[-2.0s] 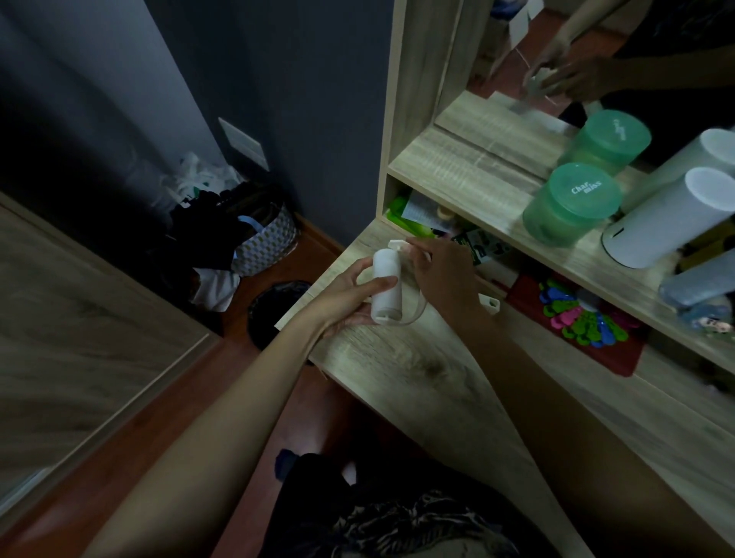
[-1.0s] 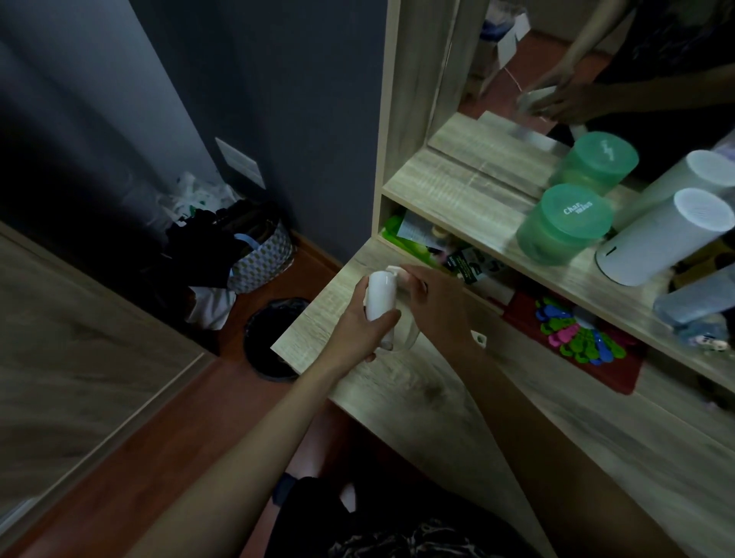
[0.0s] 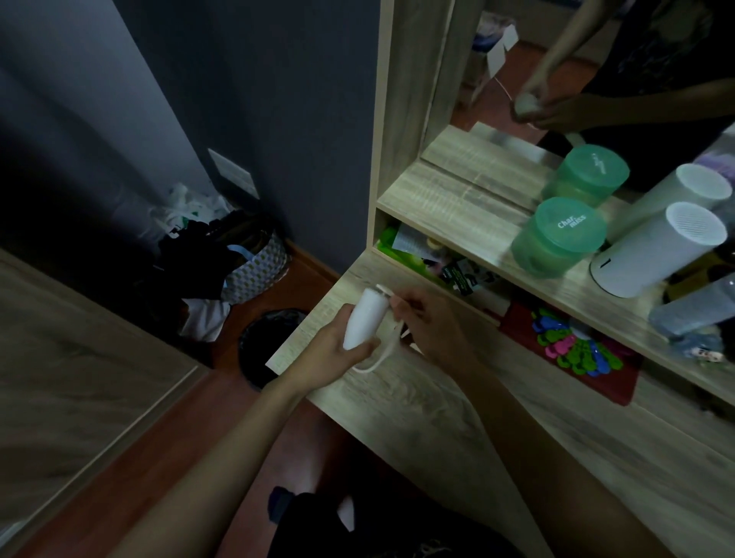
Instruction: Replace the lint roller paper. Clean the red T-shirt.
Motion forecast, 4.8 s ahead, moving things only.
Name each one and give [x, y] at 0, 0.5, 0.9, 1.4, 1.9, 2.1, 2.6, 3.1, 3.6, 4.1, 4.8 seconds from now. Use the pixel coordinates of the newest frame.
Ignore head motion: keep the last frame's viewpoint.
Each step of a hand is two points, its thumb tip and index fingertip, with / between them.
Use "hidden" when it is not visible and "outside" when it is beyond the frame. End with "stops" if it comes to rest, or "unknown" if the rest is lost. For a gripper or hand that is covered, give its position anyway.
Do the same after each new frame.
white lint roller handle: [395, 337] [394, 338] [390, 337] [392, 336] [392, 333] [376, 312] [386, 311] [308, 292] [87, 277] outside outside
white lint paper roll: [365, 319] [364, 323] [360, 324] [361, 321] [362, 319] [339, 299] [350, 294] [268, 271] [39, 257] outside outside
wooden sliding wardrobe door: [67, 380] [67, 380] [67, 380] [67, 380] [67, 380] [67, 380] [67, 380] [67, 380] [67, 380] outside outside
left hand: [379, 338]/[369, 315] [373, 346]/[370, 310] [366, 347]/[366, 311] [367, 344]/[366, 304] [369, 341]/[368, 310] [355, 305]/[351, 294] [335, 302]/[347, 289] [201, 295]/[217, 292] outside outside outside
right hand: [392, 298]/[392, 310] [390, 304]/[387, 306] [387, 304]/[380, 297] [389, 309]/[381, 295] [389, 304]/[381, 302] [390, 317]/[389, 327] [392, 322]/[392, 323] [315, 305]/[316, 300] [95, 296]/[108, 289] outside outside

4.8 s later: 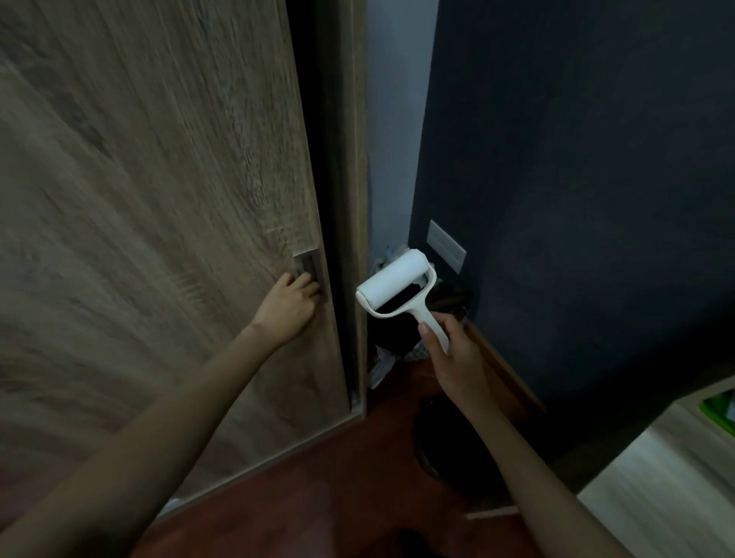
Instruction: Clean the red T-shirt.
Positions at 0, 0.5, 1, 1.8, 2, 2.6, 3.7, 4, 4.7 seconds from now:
white lint roller handle: [419, 308] [351, 308] [266, 296] [160, 300] [138, 302] [106, 301] [121, 301] [106, 306] outside
white lint paper roll: [393, 278] [319, 284] [236, 268] [122, 277] [98, 281] [59, 283] [77, 278] [58, 285] outside
wooden sliding wardrobe door: [167, 242] [2, 287] outside outside outside outside hidden hidden hidden
left hand: [304, 309]/[299, 312] [220, 348]/[221, 337] [118, 311]/[37, 279] [1, 348]/outside outside outside outside outside unknown
right hand: [424, 326]/[421, 319] [357, 327]/[355, 319] [270, 317]/[270, 305] [167, 326]/[169, 312] [151, 328]/[143, 317] [117, 326]/[117, 314] [127, 326]/[133, 315] [117, 337]/[115, 324] outside

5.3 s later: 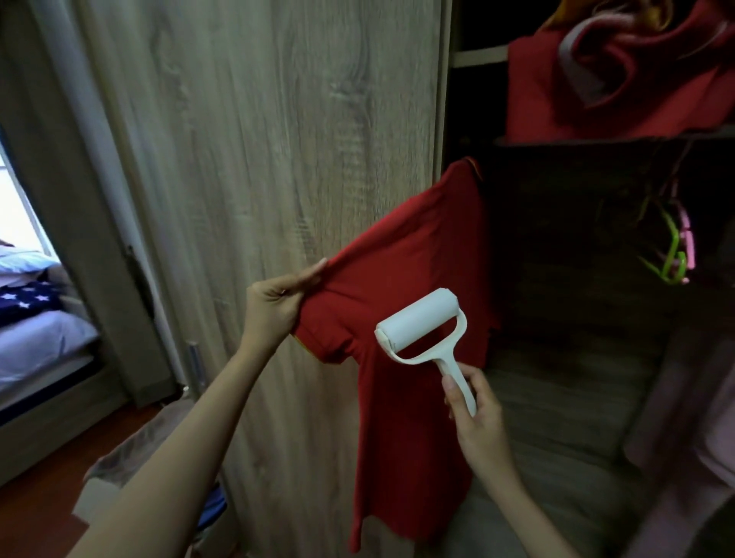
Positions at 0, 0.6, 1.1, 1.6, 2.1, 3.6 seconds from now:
white lint roller handle: [444, 353] [415, 304] [412, 294] [404, 287] [399, 299] [387, 359]
white lint paper roll: [418, 319] [411, 260] [413, 252] [407, 245] [400, 257] [385, 321]
red T-shirt: [413, 345] [391, 339] [388, 342] [388, 346] [386, 343] [381, 342]
left hand: [309, 287]/[321, 261] [316, 267]/[316, 249] [316, 264]/[315, 246] [312, 262]/[313, 248] [304, 258]/[309, 250] [300, 261]/[303, 259]
right hand: [450, 382]/[443, 368] [404, 327]/[409, 320] [420, 298]/[401, 330] [408, 289]/[393, 325] [401, 301]/[389, 338] [388, 361]/[381, 396]

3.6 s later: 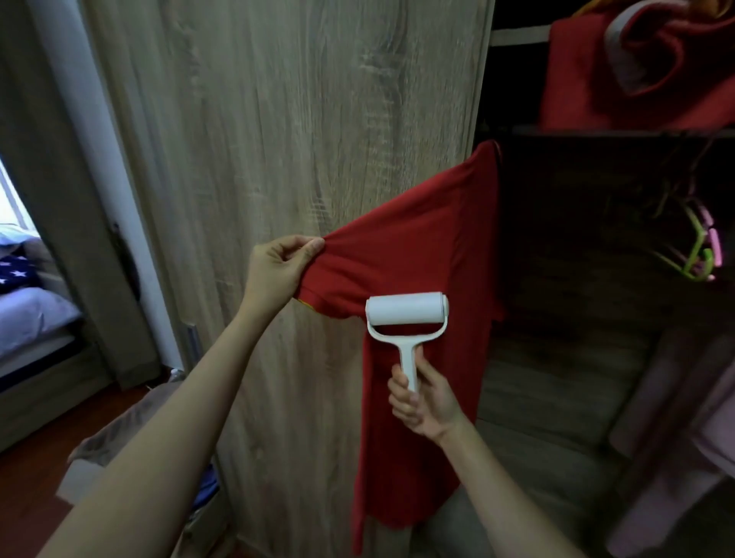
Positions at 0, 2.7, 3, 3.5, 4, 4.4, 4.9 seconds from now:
white lint roller handle: [407, 346] [484, 347] [444, 275] [421, 290] [396, 327] [413, 350] [404, 399]
white lint paper roll: [405, 308] [472, 311] [443, 230] [422, 248] [390, 287] [408, 311] [401, 362]
red T-shirt: [419, 328] [426, 307] [425, 310] [417, 323] [427, 318] [423, 288] [420, 310]
right hand: [408, 348]/[399, 383] [465, 342]/[457, 378] [449, 276]/[436, 318] [432, 293]/[413, 334] [406, 327]/[395, 368] [421, 348]/[410, 387] [410, 403]/[402, 432]

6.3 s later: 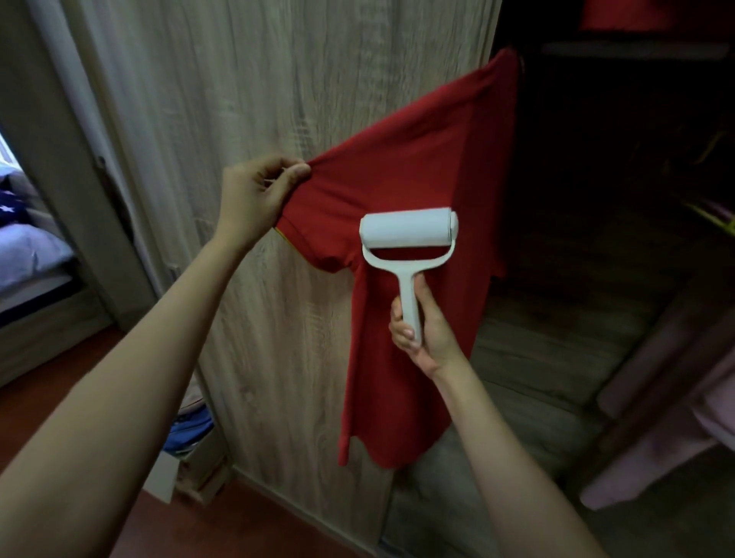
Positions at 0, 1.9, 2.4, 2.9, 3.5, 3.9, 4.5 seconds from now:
white lint roller handle: [405, 274] hidden hidden [478, 299] [471, 381] [466, 367] [456, 398]
white lint paper roll: [407, 228] hidden hidden [465, 273] [458, 353] [457, 335] [451, 362]
red T-shirt: [419, 253] hidden hidden [431, 241] [429, 241] [424, 245] [426, 252]

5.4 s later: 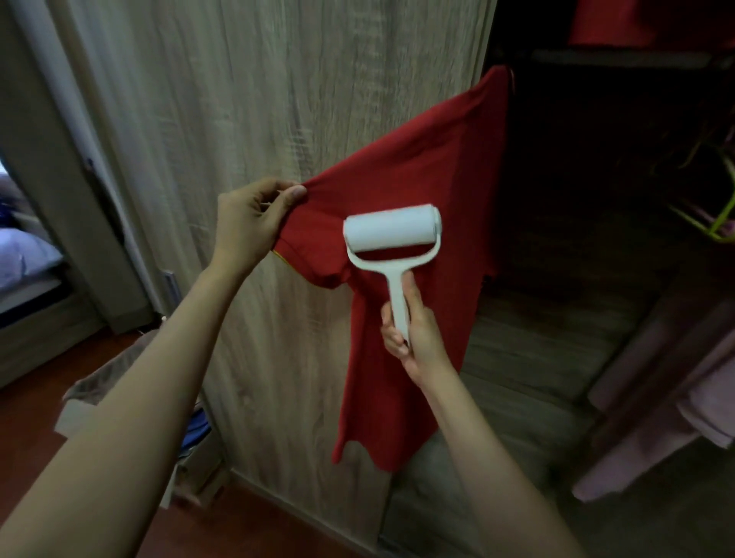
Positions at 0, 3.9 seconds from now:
white lint roller handle: [394, 274] [470, 332]
white lint paper roll: [390, 228] [455, 304]
red T-shirt: [413, 255] [474, 268]
left hand: [299, 185]/[300, 188] [324, 249]/[319, 245]
right hand: [404, 276]/[387, 324] [466, 341]/[470, 371]

